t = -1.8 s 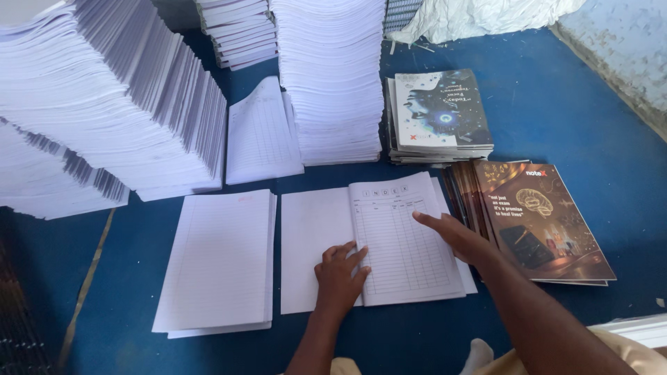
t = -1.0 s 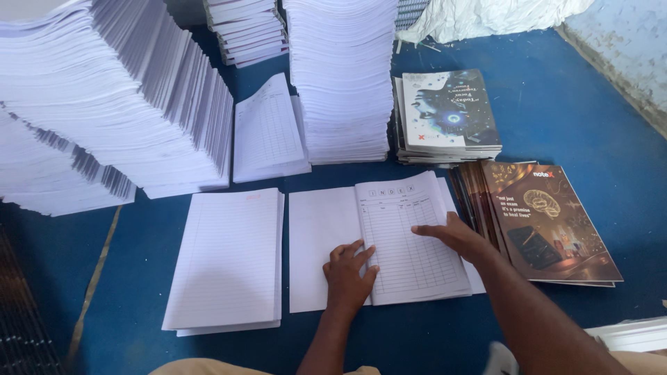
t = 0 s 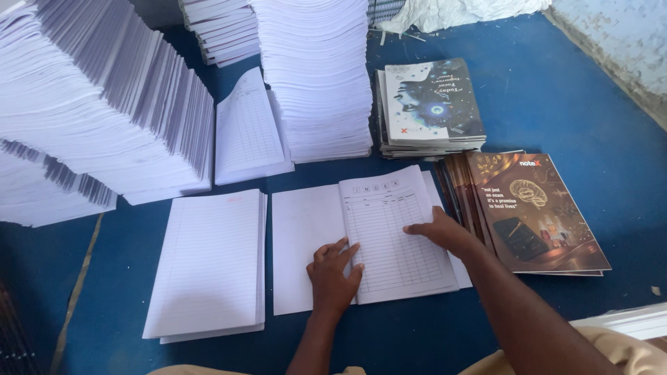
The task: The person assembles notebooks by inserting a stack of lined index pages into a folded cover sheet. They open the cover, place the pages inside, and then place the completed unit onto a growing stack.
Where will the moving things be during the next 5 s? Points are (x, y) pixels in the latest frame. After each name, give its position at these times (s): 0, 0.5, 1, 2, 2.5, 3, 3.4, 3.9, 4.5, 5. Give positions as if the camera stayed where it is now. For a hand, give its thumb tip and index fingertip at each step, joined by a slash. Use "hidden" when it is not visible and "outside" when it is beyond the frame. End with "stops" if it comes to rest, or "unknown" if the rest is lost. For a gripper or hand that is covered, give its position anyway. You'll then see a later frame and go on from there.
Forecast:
bundle of pages with INDEX front sheet: (396, 235) (393, 234) (395, 234) (380, 175) (377, 188) stops
left hand: (362, 268)/(358, 247) (345, 228)/(332, 218) (346, 219)/(349, 218) (330, 198)/(335, 192) (332, 210)/(332, 209) (344, 217)/(342, 212) (342, 217)/(342, 211) (345, 209)/(343, 205) (314, 164)/(343, 164) (325, 213)/(327, 202)
right hand: (404, 230)/(428, 216) (405, 225)/(424, 216) (408, 221)/(421, 219) (406, 183)/(403, 170) (404, 198)/(401, 182) (393, 194)/(401, 174) (400, 191)/(400, 178) (399, 192)/(398, 182) stops

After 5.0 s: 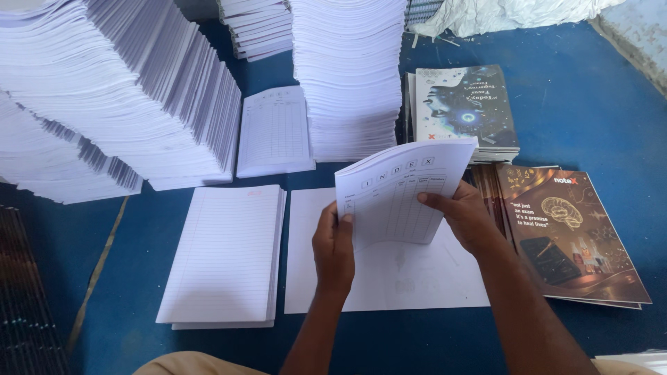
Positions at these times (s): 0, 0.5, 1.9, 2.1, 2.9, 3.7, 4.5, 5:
bundle of pages with INDEX front sheet: (396, 195) (392, 194) (381, 224) (372, 228) (364, 233) (365, 245) (348, 225) (350, 226)
left hand: (346, 215)/(349, 204) (350, 208)/(351, 216) (320, 239)/(332, 244) (330, 241)/(336, 240) (318, 249)/(321, 237) (312, 250)/(313, 238) (334, 242)/(332, 242) (331, 239)/(339, 238)
right hand: (422, 199)/(421, 189) (422, 198)/(421, 187) (409, 224)/(411, 214) (396, 232)/(400, 222) (434, 213)/(436, 211) (419, 224)/(420, 227) (402, 234)/(400, 238) (402, 239)/(400, 242)

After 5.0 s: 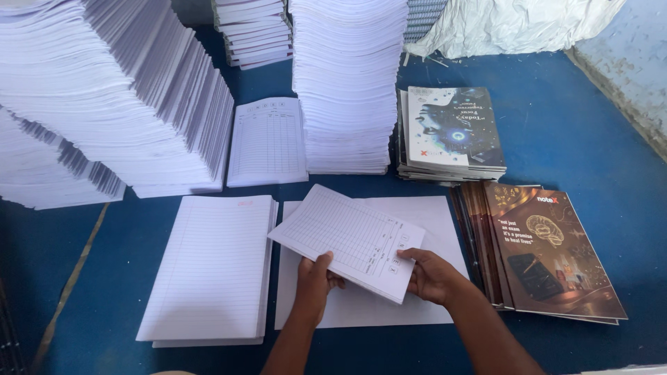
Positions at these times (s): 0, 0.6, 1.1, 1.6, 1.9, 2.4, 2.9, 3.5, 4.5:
bundle of pages with INDEX front sheet: (348, 240) (354, 237) (345, 243) (355, 240) (359, 226) (343, 182) (342, 67) outside outside
left hand: (330, 253)/(337, 252) (334, 254)/(337, 254) (317, 254)/(320, 248) (289, 242)/(320, 246) (295, 247)/(320, 248) (302, 249)/(315, 249) (300, 246)/(311, 252) (299, 250)/(310, 255) (305, 246)/(316, 252)
right hand: (400, 254)/(397, 256) (399, 260)/(394, 259) (386, 278)/(382, 276) (400, 269)/(396, 266) (407, 261)/(402, 256) (408, 230)/(396, 225) (421, 139)/(409, 133) outside outside

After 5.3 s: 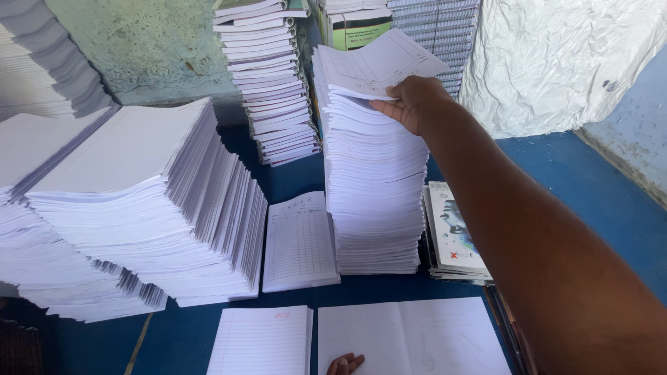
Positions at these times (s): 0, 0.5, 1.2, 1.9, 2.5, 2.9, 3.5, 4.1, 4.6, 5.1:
left hand: (340, 340)/(351, 343) (339, 340)/(350, 344) (338, 343)/(350, 346) (336, 345)/(349, 349) (338, 345)/(347, 350) (337, 349)/(348, 350) (341, 351)/(353, 349) (343, 353)/(353, 348) (352, 355)/(354, 346) (385, 340)/(374, 325)
right hand: (390, 88)/(391, 86) (394, 80)/(396, 80) (407, 86)/(407, 95) (405, 95)/(409, 109) (434, 201)/(428, 208) (430, 253)/(426, 258) (422, 328)/(428, 321) (413, 369)/(424, 344) outside/(410, 351) outside/(403, 349)

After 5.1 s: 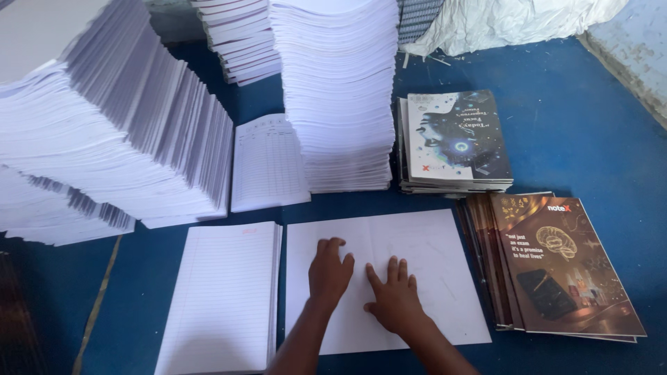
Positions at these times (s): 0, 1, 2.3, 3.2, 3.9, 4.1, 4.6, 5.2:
left hand: (350, 257)/(341, 245) (368, 241)/(357, 215) (299, 242)/(289, 230) (322, 308)/(300, 280) (305, 302)/(299, 288) (305, 301)/(299, 288) (306, 299)/(299, 287) (307, 302)/(301, 294)
right hand: (366, 308)/(368, 266) (368, 308)/(369, 266) (368, 308)/(371, 266) (367, 307)/(370, 266) (367, 307)/(369, 265) (366, 308)/(369, 266) (367, 307)/(372, 265) (273, 266)/(296, 250)

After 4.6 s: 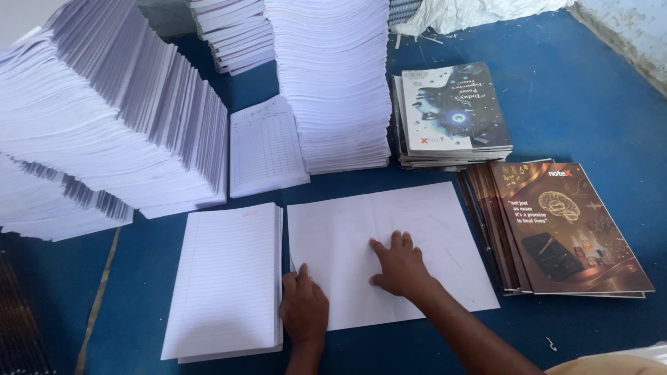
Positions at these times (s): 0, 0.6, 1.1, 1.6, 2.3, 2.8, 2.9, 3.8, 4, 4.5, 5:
bundle of lined pages: (224, 278) (224, 278) (223, 275) (217, 270) (215, 270) (223, 251) (230, 239) (366, 223) (390, 225) (430, 241) (436, 240)
left hand: (309, 279)/(302, 267) (311, 282)/(304, 275) (320, 289)/(301, 277) (318, 292)/(304, 282) (314, 291)/(305, 283) (308, 286)/(302, 278) (303, 280)/(296, 268) stops
right hand: (373, 283)/(374, 241) (275, 246)/(297, 231) (256, 260)/(272, 257) (250, 247)/(266, 237) (235, 256)/(256, 243) (245, 236)/(250, 220) (257, 225)/(261, 210) (392, 215)/(394, 197) (416, 217)/(417, 201) (452, 229)/(451, 214) (462, 234)/(459, 216)

